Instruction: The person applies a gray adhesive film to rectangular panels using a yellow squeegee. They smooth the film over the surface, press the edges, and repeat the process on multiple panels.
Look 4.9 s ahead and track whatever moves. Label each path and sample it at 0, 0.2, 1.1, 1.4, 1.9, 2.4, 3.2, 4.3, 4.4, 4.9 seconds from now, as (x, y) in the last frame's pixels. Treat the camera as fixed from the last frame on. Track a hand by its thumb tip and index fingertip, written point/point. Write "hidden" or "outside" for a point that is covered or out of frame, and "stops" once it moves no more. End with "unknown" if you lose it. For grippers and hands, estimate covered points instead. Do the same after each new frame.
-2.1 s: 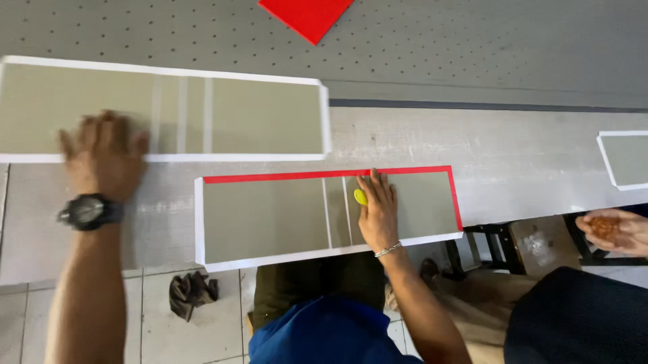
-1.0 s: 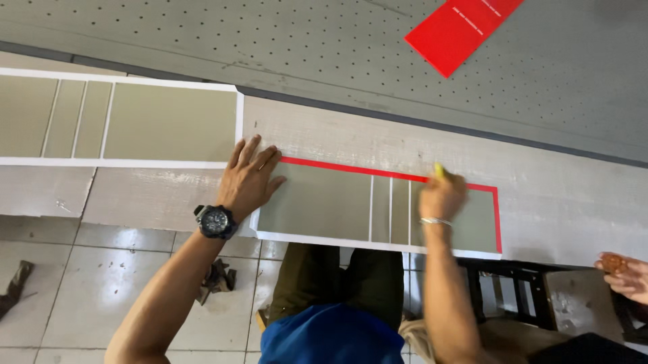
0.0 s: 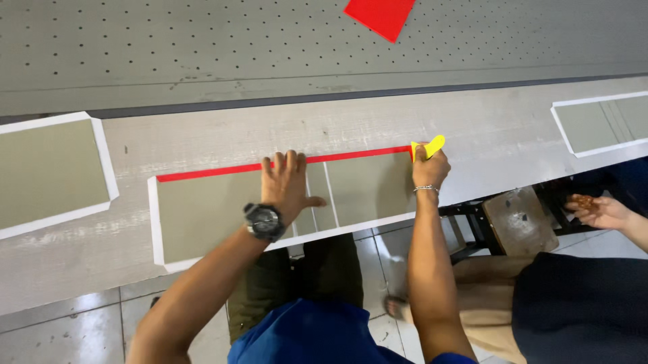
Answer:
yellow plastic squeegee: (428, 149) (451, 158) (361, 201) (360, 201) (317, 185) (430, 209) (381, 190) (398, 188) (396, 172) (376, 137)
gray panel with red cover: (292, 205) (291, 232) (327, 187) (318, 190) (261, 205) (252, 216) (252, 216) (256, 221) (256, 221) (260, 216)
gray panel with red cover: (46, 176) (46, 176) (46, 176) outside outside (18, 190) stops
left hand: (322, 209)/(301, 159) (307, 189)/(283, 180) (178, 158)/(151, 147) (13, 181)/outside (39, 161)/outside (367, 168)/(386, 149) (382, 165)/(382, 170) (381, 160)/(375, 166) (375, 153)/(375, 157) (349, 189)/(326, 156)
right hand: (419, 147)/(421, 145) (443, 151)/(445, 150) (356, 200)/(359, 189) (355, 202)/(354, 188) (311, 189)/(303, 179) (423, 204)/(428, 201) (381, 197)/(381, 190) (394, 194)/(398, 190) (391, 175)/(396, 172) (372, 151)/(374, 145)

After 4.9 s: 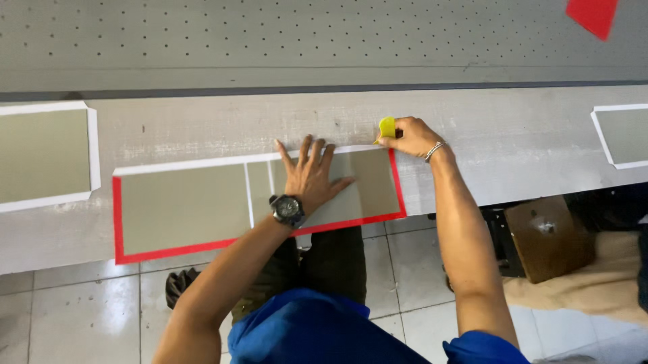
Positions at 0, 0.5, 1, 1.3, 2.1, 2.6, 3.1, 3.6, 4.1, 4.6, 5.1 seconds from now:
yellow plastic squeegee: (387, 129) (394, 175) (355, 151) (334, 161) (335, 177) (353, 157) (304, 176) (321, 161) (401, 150) (311, 162) (279, 162)
gray panel with red cover: (261, 200) (266, 199) (268, 197) (268, 198) (300, 194) (299, 192) (296, 196) (355, 190) (356, 190) (358, 192) (351, 195)
left hand: (353, 181)/(332, 146) (357, 181)/(344, 156) (338, 188)/(334, 163) (324, 178)/(329, 167) (322, 178)/(306, 161) (297, 184)/(294, 169) (269, 181)/(264, 152) (315, 184)/(300, 158) (300, 199)/(293, 164) (297, 196)/(293, 170) (257, 192)/(242, 170)
right hand: (380, 144)/(384, 139) (402, 187)/(388, 173) (356, 159)/(354, 150) (335, 163)/(333, 158) (345, 184)/(327, 178) (360, 166)/(349, 152) (302, 179)/(298, 177) (326, 164)/(319, 160) (399, 155)/(400, 151) (316, 172)/(311, 165) (285, 164)/(274, 160)

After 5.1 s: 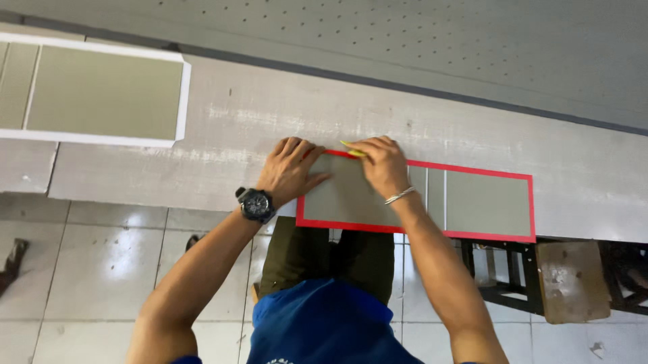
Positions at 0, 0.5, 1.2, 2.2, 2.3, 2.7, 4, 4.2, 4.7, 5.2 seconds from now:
yellow plastic squeegee: (353, 150) (419, 164) (313, 156) (524, 191) (447, 186) (390, 188) (506, 56) (537, 20) (425, 63) (518, 201)
gray panel with red cover: (417, 196) (418, 200) (418, 200) (457, 164) (456, 162) (456, 162) (537, 5) outside outside (551, 36)
gray panel with red cover: (61, 89) (61, 89) (61, 89) (61, 89) (61, 89) (61, 89) (56, 93) (41, 91) (165, 132) (324, 190)
left hand: (331, 174)/(322, 150) (319, 192)/(316, 157) (315, 201)/(300, 147) (356, 153)/(344, 125) (355, 153)/(344, 125) (339, 149)/(341, 127) (121, 101)/(89, 86) (95, 114)/(66, 106) (250, 162)/(236, 139) (392, 212)/(393, 198)
right hand: (358, 153)/(349, 146) (415, 169)/(417, 167) (312, 163)/(314, 159) (519, 197)/(524, 198) (442, 193)/(449, 190) (388, 196)/(389, 192) unknown

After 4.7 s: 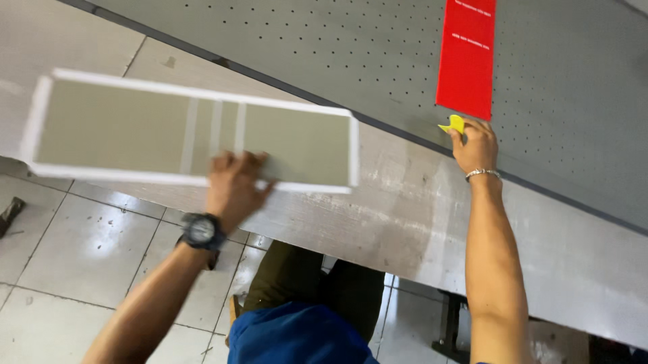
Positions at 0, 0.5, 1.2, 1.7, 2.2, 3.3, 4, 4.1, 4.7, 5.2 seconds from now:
yellow plastic squeegee: (454, 125) (520, 276) (496, 257) (492, 216) (494, 241) (469, 245) (454, 217) (438, 213) (471, 220) (510, 269)
gray panel with red cover: (468, 45) outside stops
gray panel with red cover: (197, 134) (343, 224) (347, 226) (348, 229) (346, 228) (337, 222) (336, 216) (336, 216) (339, 221) (336, 211)
left hand: (273, 183)/(265, 159) (396, 261)/(400, 247) (447, 240)/(459, 232) (440, 224)/(450, 222) (329, 234)/(337, 211) (469, 217)/(472, 224) (452, 194)/(467, 190) (451, 191)/(467, 185) (416, 217)/(404, 179) (416, 243)/(415, 200)
right hand: (450, 131)/(457, 130) (512, 270)/(521, 266) (485, 253)/(490, 249) (483, 215)/(488, 213) (485, 240)/(490, 238) (470, 249)/(475, 250) (457, 224)/(457, 221) (440, 221)/(442, 216) (469, 220)/(466, 217) (501, 270)/(505, 267)

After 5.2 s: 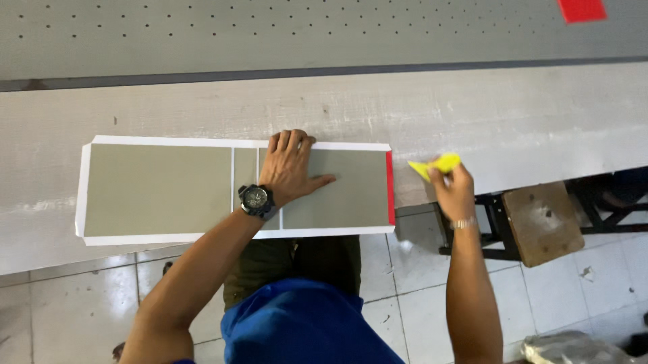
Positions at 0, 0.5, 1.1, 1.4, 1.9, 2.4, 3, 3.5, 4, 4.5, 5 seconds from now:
yellow plastic squeegee: (435, 166) (403, 137) (394, 133) (377, 162) (427, 151) (351, 158) (312, 127) (271, 170) (251, 175) (346, 123) (325, 125)
gray panel with red cover: (239, 190) (239, 188) (236, 191) (236, 189) (233, 189) (233, 192) (215, 192) (212, 189) (225, 196) stops
left hand: (333, 183)/(313, 143) (333, 178)/(319, 139) (335, 180)/(322, 135) (336, 179)/(323, 155) (317, 197)/(315, 161) (307, 191)/(307, 155) (237, 176)/(219, 149) (227, 176)/(214, 154) (215, 175)/(209, 158) (210, 172)/(209, 160) (201, 171)/(200, 156)
right hand: (427, 171)/(431, 166) (397, 145)/(400, 141) (384, 147)/(390, 141) (375, 164)/(369, 157) (422, 156)/(421, 150) (348, 158)/(352, 158) (308, 131)/(309, 124) (282, 175)/(267, 172) (256, 176)/(245, 175) (342, 131)/(347, 127) (320, 132)/(325, 125)

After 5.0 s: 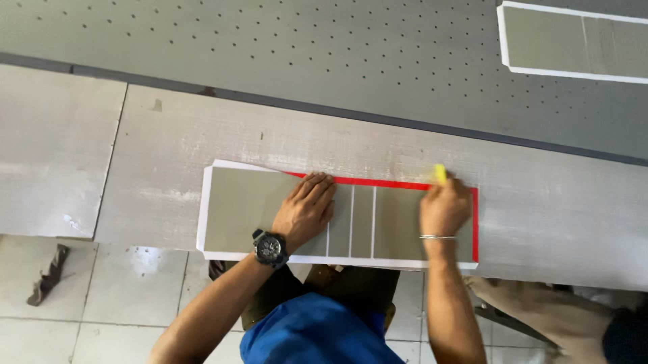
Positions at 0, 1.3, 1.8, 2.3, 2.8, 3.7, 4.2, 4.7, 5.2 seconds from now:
yellow plastic squeegee: (440, 175) (328, 187) (300, 183) (427, 180) (300, 174) (251, 182) (253, 163) (496, 194) (495, 239)
gray panel with red cover: (339, 219) (339, 226) (333, 224) (325, 219) (331, 221) (334, 225) (346, 222) (342, 223) (346, 219)
left hand: (331, 198)/(334, 184) (292, 203)/(285, 177) (271, 190)/(280, 180) (271, 190)/(279, 180) (268, 189)/(275, 180) (226, 190)/(233, 174) (222, 185)/(232, 181) (228, 179)/(237, 179) (406, 225)/(403, 178)
right hand: (433, 180)/(440, 175) (331, 185)/(325, 183) (309, 184)/(297, 181) (420, 186)/(425, 183) (297, 180)/(301, 180) (258, 183)/(250, 178) (255, 170)/(258, 159) (486, 196)/(493, 194) (486, 238)/(485, 235)

